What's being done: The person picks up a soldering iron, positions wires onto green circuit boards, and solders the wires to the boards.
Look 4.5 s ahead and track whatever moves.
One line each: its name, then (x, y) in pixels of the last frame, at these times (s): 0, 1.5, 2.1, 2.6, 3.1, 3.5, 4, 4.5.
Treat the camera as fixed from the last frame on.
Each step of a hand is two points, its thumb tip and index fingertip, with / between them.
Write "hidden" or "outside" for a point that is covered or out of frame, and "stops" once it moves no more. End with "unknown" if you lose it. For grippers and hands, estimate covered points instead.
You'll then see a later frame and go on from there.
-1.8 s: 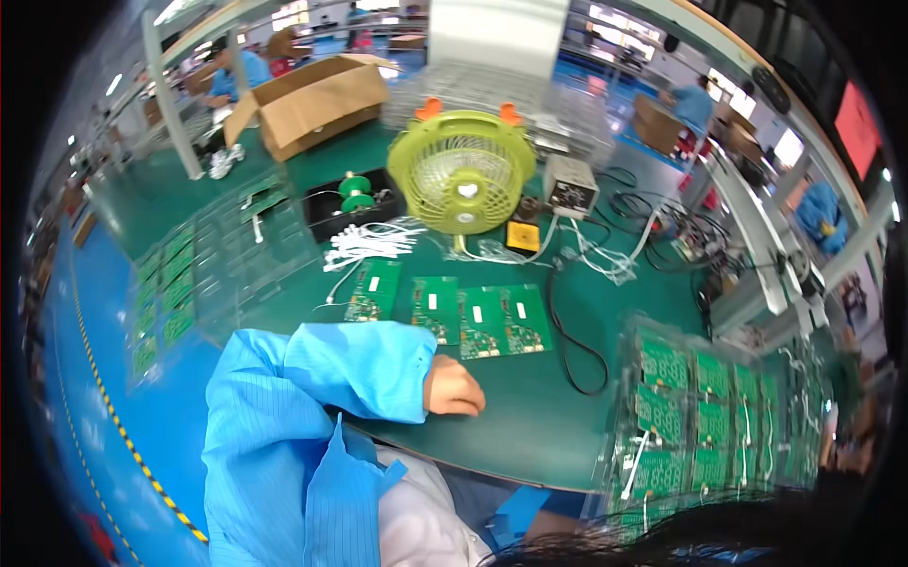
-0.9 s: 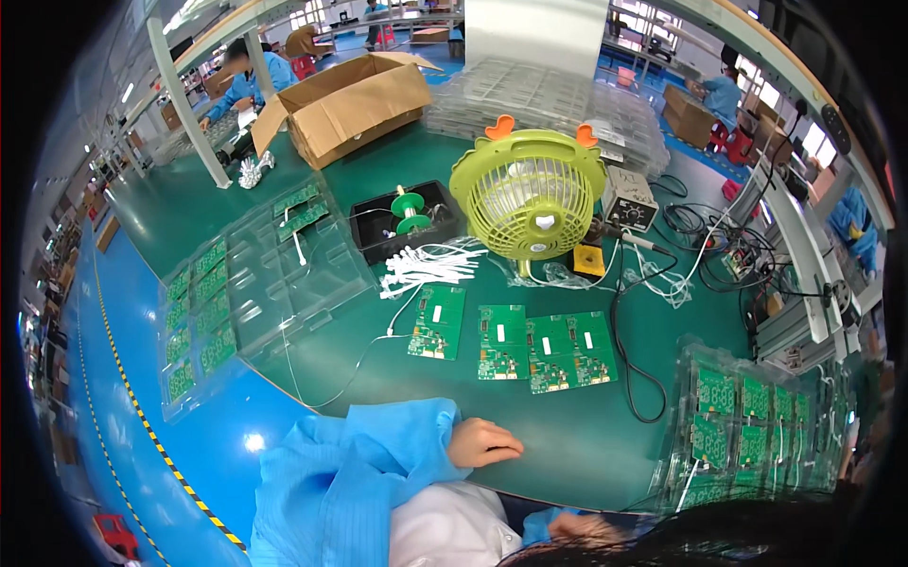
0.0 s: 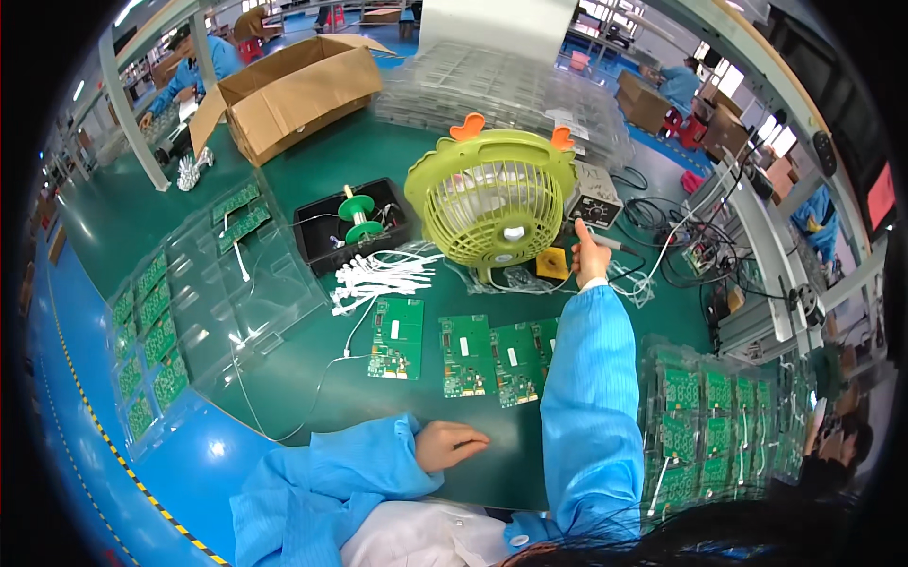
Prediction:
soldering iron: (599, 240) (608, 379) (684, 362) (585, 378) (579, 385) (576, 403) (558, 420) (542, 427)
thin solder wire: (274, 438) (274, 438) (265, 428) (258, 420) (246, 405) (287, 383) stops
left hand: (481, 446)/(486, 440) (516, 427)/(516, 403) (502, 425)/(502, 407) (396, 363)/(395, 351) (374, 351)/(369, 345) (481, 395)/(481, 393) (473, 388)/(476, 392) (474, 390)/(477, 394)
right hand: (582, 221)/(579, 236) (616, 371)/(609, 357) (704, 369)/(690, 341) (598, 378)/(592, 362) (585, 388)/(582, 371) (562, 400)/(571, 399) (541, 414)/(552, 415) (528, 418)/(537, 422)

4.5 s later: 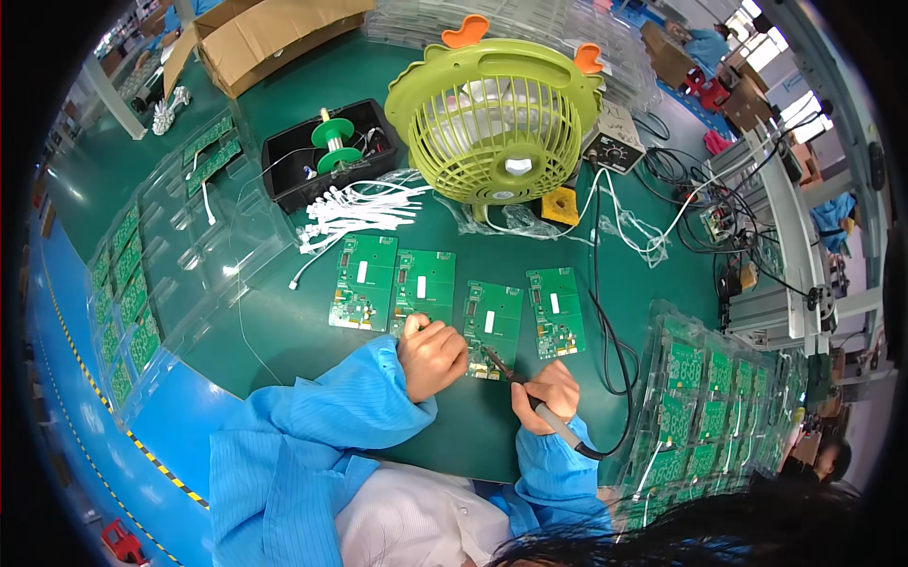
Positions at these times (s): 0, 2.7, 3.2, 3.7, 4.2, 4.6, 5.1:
soldering iron: (532, 400) (529, 402) (533, 404) (562, 396) (590, 387) (620, 386) (620, 390)
green circuit board: (491, 330) (491, 330) (491, 330) (491, 330) (491, 330) (481, 318) (471, 309)
green circuit board: (556, 312) (556, 312) (556, 312) (556, 312) (556, 312) (556, 312) (538, 327)
thin solder wire: (248, 342) (247, 343) (250, 345) (254, 347) (258, 350) (290, 356) (290, 356)

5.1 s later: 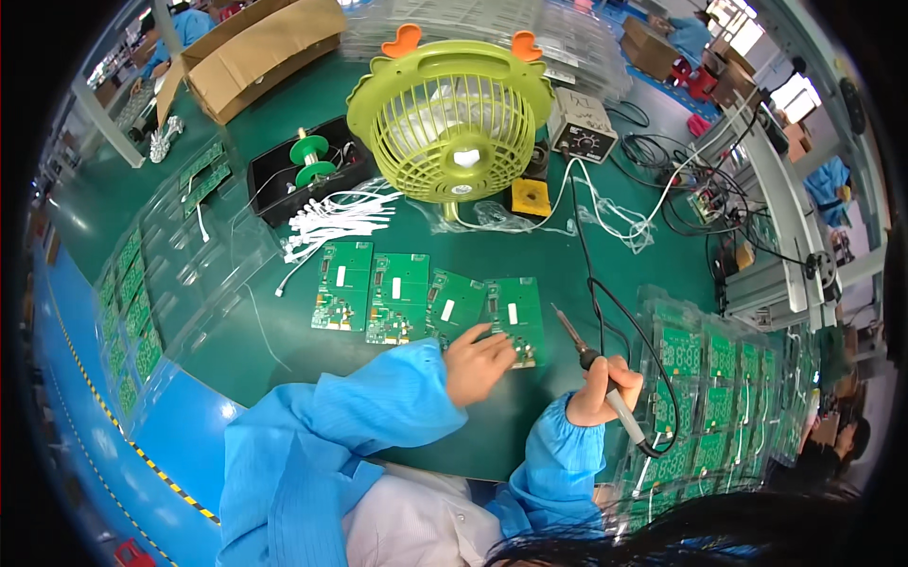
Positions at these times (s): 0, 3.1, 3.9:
soldering iron: (602, 377) hidden (532, 407)
green circuit board: (515, 320) (492, 333) (492, 333)
left hand: (506, 360)/(507, 352) (467, 354)/(470, 357) (467, 351)/(469, 354)

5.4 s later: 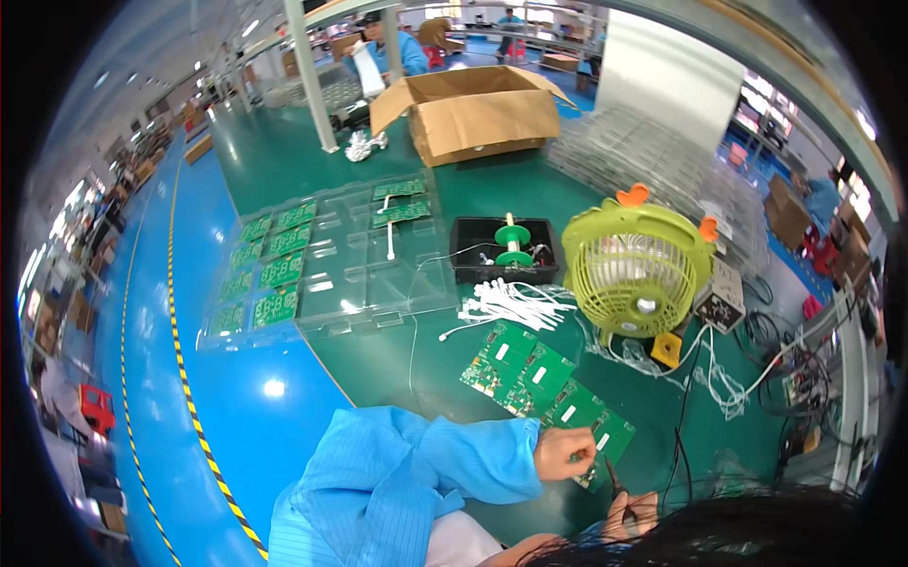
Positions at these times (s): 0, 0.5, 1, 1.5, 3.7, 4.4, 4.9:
soldering iron: (621, 496) (621, 510) (606, 513) (605, 511) (629, 488) (630, 509) (720, 379)
thin solder wire: (413, 354) (405, 361) (398, 368) (399, 369) hidden (423, 382) (423, 382)
left hand: (587, 457)/(589, 456) (571, 448)/(575, 447) (568, 455)/(569, 456) (572, 453)/(571, 457) (415, 221)/(670, 397) (246, 315)/(269, 424) (440, 327)/(475, 358)
right hand: (622, 497)/(625, 505) (618, 493)/(622, 502) (601, 497)/(606, 505) (599, 494)/(605, 502) (635, 498)/(638, 507) (629, 495)/(634, 503) (711, 355)/(710, 355)

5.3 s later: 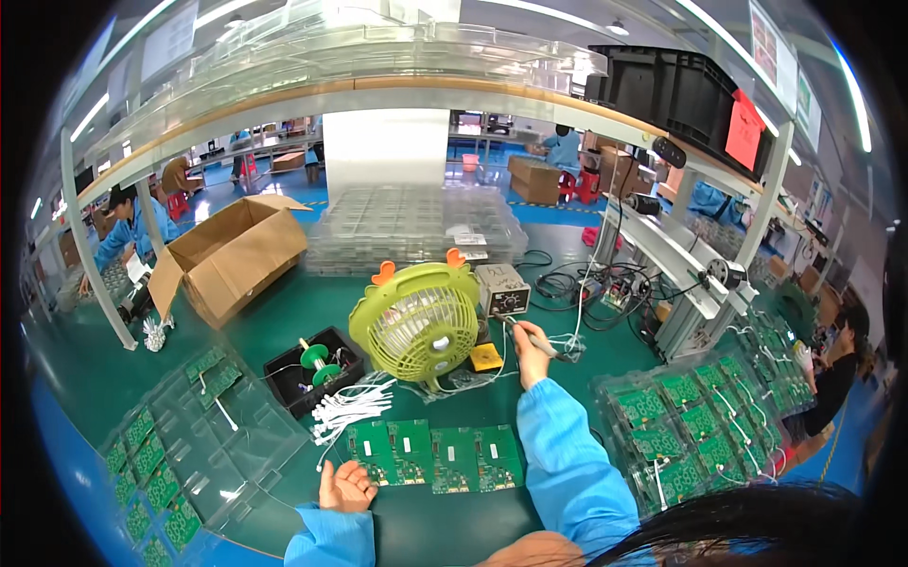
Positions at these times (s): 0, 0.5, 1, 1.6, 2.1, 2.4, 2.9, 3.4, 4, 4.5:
soldering iron: (532, 337) (559, 419) (574, 414) (572, 413) (519, 433) (502, 444) (485, 462) (466, 474) (464, 472) (493, 451)
green circuit board: (372, 452) (372, 452) (372, 452) (411, 473) (418, 475) stops
green circuit board: (453, 461) (454, 453) (483, 444) (491, 440) stops
green circuit board: (497, 458) (497, 458) (523, 448) (524, 437) stops
white connector wire: hidden hidden hidden hidden (344, 406) (337, 430) (402, 487) (441, 499) (422, 496) (417, 495)
pair of white connector wires: hidden hidden hidden hidden (367, 405) (376, 439) (366, 440) stops
left hand: (322, 462)/(353, 465) (459, 497)/(457, 465) (518, 486)/(508, 454) (445, 501)/(418, 471) (362, 419)/(362, 409) (352, 424)/(348, 416) (403, 487)/(399, 484) (441, 510)/(435, 509) (415, 503)/(415, 497) (416, 498)/(414, 494)
right hand: (517, 330)/(518, 327) (574, 411)/(557, 409) (595, 408)/(576, 406) (591, 410)/(575, 409) (537, 440)/(528, 432) (519, 451)/(510, 445) (480, 489)/(482, 471) (448, 500)/(450, 483) (449, 490)/(447, 472) (470, 458)/(472, 451)

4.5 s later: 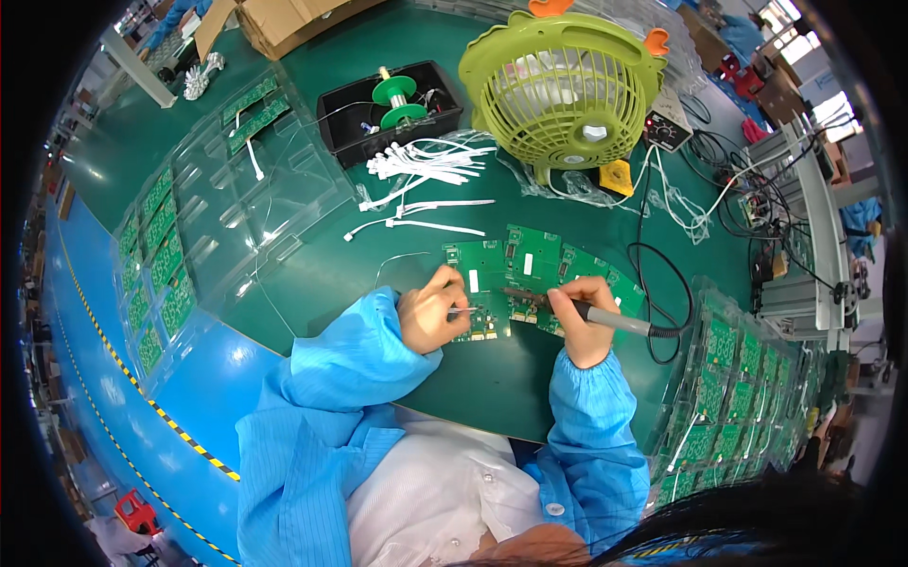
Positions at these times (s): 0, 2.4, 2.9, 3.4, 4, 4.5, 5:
soldering iron: (582, 309) (549, 318) (556, 317) (562, 316) (542, 319) stops
right hand: (550, 301)/(558, 295) (523, 304)/(542, 316) unknown

